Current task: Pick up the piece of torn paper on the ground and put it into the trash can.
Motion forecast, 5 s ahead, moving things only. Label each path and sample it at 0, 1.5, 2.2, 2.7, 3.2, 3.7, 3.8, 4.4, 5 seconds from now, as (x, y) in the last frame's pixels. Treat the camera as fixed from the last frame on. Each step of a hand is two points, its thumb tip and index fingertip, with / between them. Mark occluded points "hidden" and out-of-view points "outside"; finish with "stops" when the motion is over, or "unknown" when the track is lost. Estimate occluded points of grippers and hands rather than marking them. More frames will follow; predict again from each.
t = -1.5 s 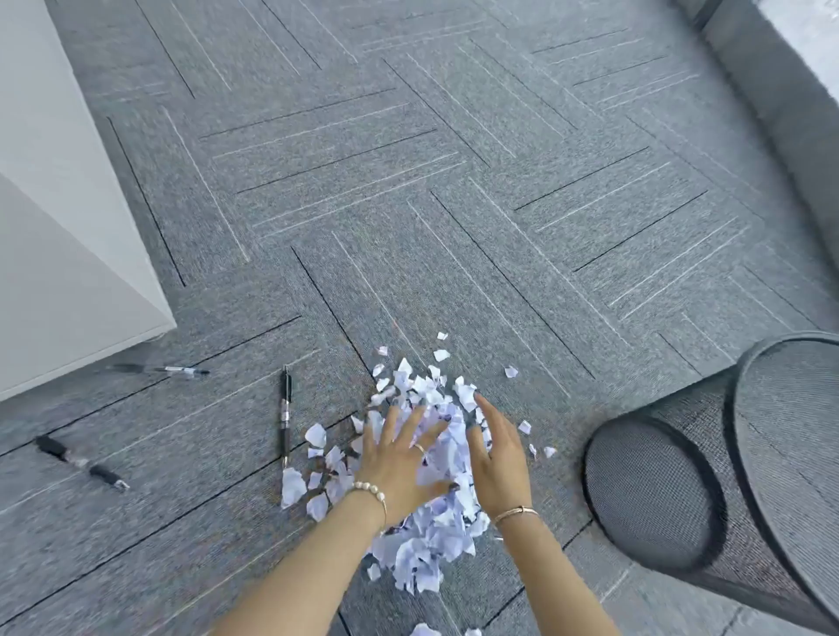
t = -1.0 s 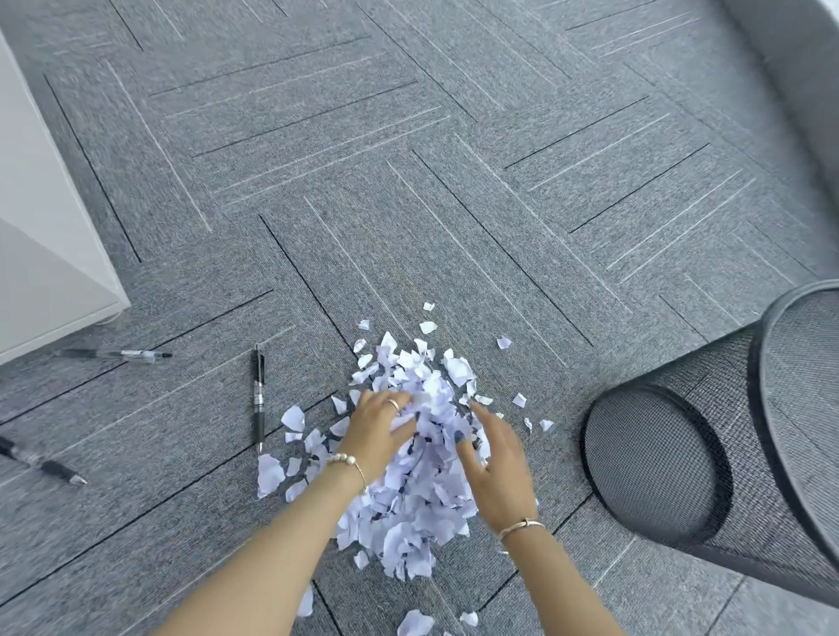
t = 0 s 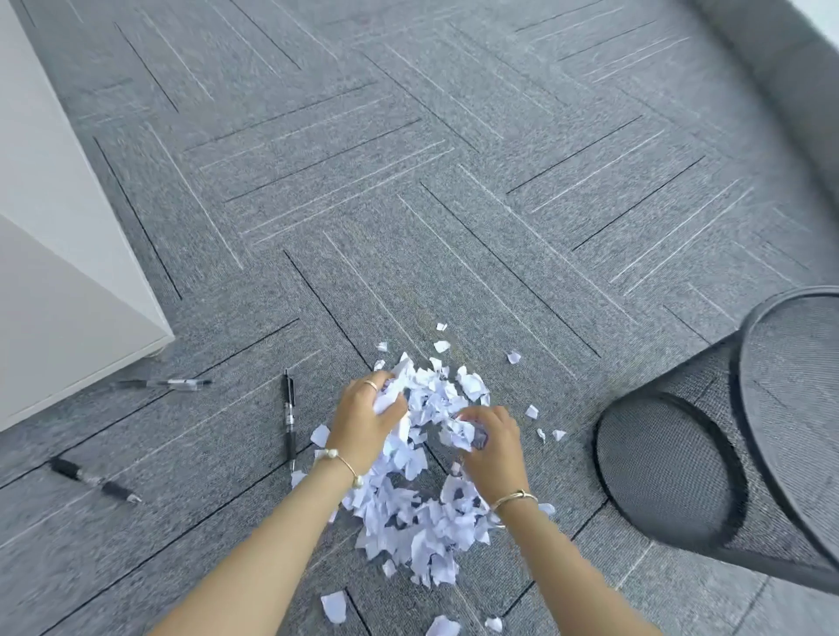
torn white paper scraps: (422, 420) (761, 424) (711, 477) stops
left hand: (404, 392)/(392, 374) outside outside outside outside (801, 387)/outside (802, 389)/outside (730, 320)/(747, 287) (379, 385)/(369, 359)
right hand: (461, 450)/(452, 419) outside outside outside outside (834, 438)/outside (835, 437)/outside (818, 353)/(822, 316) (467, 417)/(480, 387)

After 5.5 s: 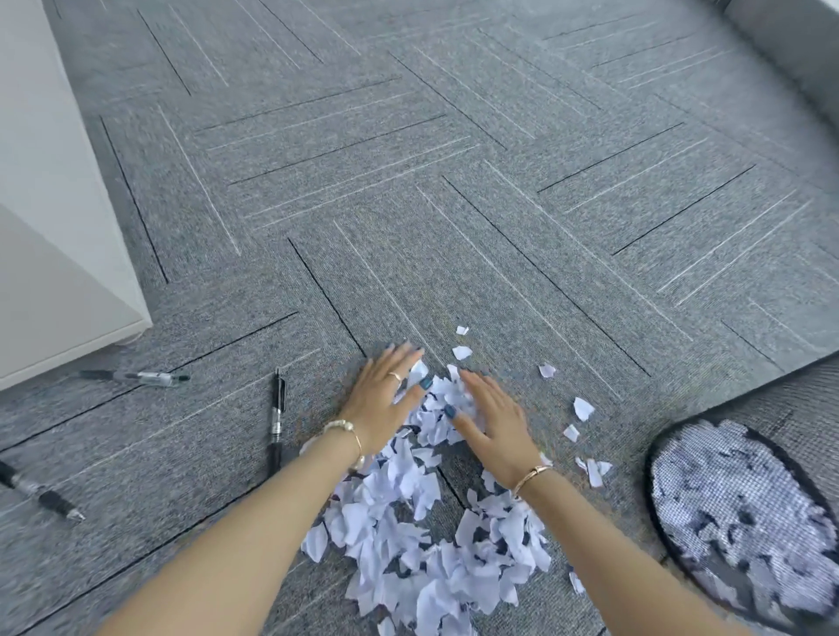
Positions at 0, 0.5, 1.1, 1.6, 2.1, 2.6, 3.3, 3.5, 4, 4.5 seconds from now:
torn white paper scraps: (426, 505) (443, 543) (441, 530) (392, 505) (404, 455) (480, 306) outside outside outside outside
left hand: (426, 381)/(424, 348) (443, 553)/(434, 464) (413, 485)/(419, 451) (386, 461)/(388, 432) (393, 448)/(387, 416) (452, 304)/(450, 272) outside outside outside outside
right hand: (451, 410)/(458, 368) (498, 506)/(480, 462) (468, 540)/(510, 464) (378, 562)/(411, 477) (426, 495)/(433, 492) (564, 345)/(580, 351) outside outside outside outside

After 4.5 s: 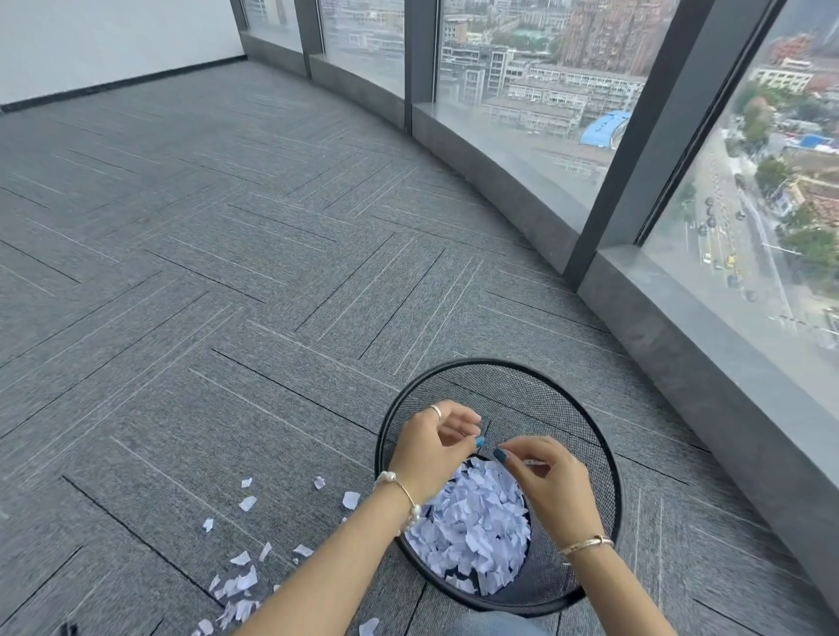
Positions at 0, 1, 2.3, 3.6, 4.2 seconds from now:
torn white paper scraps: (472, 525) (472, 525) outside outside outside
left hand: (480, 437)/(482, 421) (371, 408)/(369, 394) outside/(185, 633) outside/(162, 599) outside/(182, 593)
right hand: (497, 456)/(498, 454) (421, 396)/(413, 381) (256, 572)/(249, 568) (202, 624)/(199, 619) (191, 575)/(191, 548)

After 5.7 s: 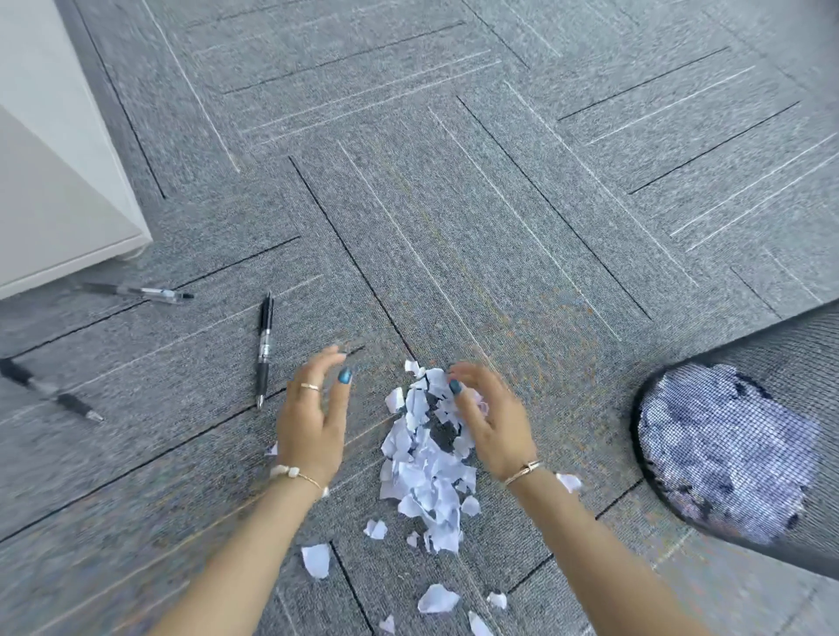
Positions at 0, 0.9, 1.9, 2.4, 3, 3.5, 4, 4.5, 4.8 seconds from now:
torn white paper scraps: (429, 466) (430, 464) (460, 440) (425, 414) (361, 378) (360, 387) (386, 364) (639, 172) outside
left hand: (346, 372)/(345, 352) (335, 454)/(328, 413) (479, 499)/(465, 458) (427, 420)/(423, 413) (367, 377)/(363, 372) (366, 386)/(363, 382) (397, 363)/(393, 358) (680, 165)/(677, 141) outside
right hand: (453, 384)/(443, 373) (567, 458)/(566, 436) (523, 416)/(522, 386) (465, 403)/(488, 359) (391, 410)/(395, 384) (381, 468)/(384, 451) (438, 408)/(437, 410) (828, 163)/(798, 208) outside

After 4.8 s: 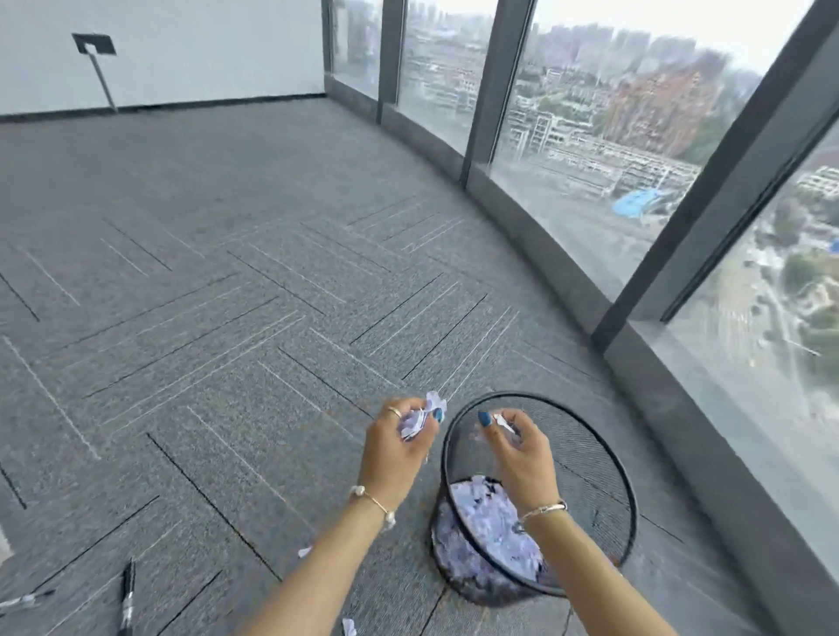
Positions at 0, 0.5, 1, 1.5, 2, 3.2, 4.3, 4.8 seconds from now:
torn white paper scraps: (422, 418) (520, 475) outside stops
left hand: (440, 419)/(431, 410) (550, 484)/(541, 452) (529, 458)/(532, 459) (526, 447)/(535, 454) (525, 479)/(532, 448) (328, 469)/(327, 459) (308, 549)/(310, 539) (298, 585)/(298, 571)
right hand: (480, 419)/(481, 421) (546, 491)/(556, 481) (547, 487)/(554, 482) (543, 487)/(547, 471) (552, 487)/(553, 497) (338, 433)/(334, 447) (376, 559)/(370, 551) (357, 587)/(364, 573)

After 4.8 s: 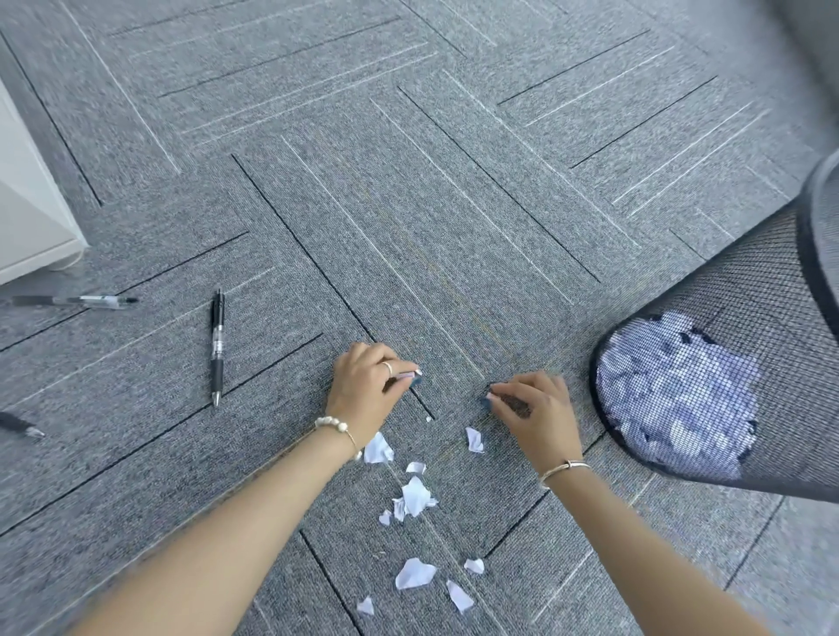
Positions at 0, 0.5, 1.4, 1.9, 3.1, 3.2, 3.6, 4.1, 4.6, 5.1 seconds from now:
torn white paper scraps: (414, 498) (414, 498) (414, 498) (414, 498) (412, 499) (412, 498) (416, 510) (428, 529) (436, 525) (385, 457)
left hand: (413, 376)/(412, 361) (417, 369)/(417, 366) (376, 456)/(386, 418) (388, 449)/(389, 444) (409, 475)/(414, 452) (406, 472)/(409, 459) (437, 568)/(439, 472) (472, 548)/(474, 461) (460, 522)/(453, 504) (406, 444)/(404, 448)
right hand: (487, 400)/(494, 387) (491, 401)/(494, 388) (443, 429)/(447, 426) (428, 425)/(426, 421) (435, 424)/(433, 418) (430, 438)/(429, 432) (452, 443)/(435, 431) (474, 424)/(464, 409) (468, 435)/(462, 429) (478, 525)/(469, 511)

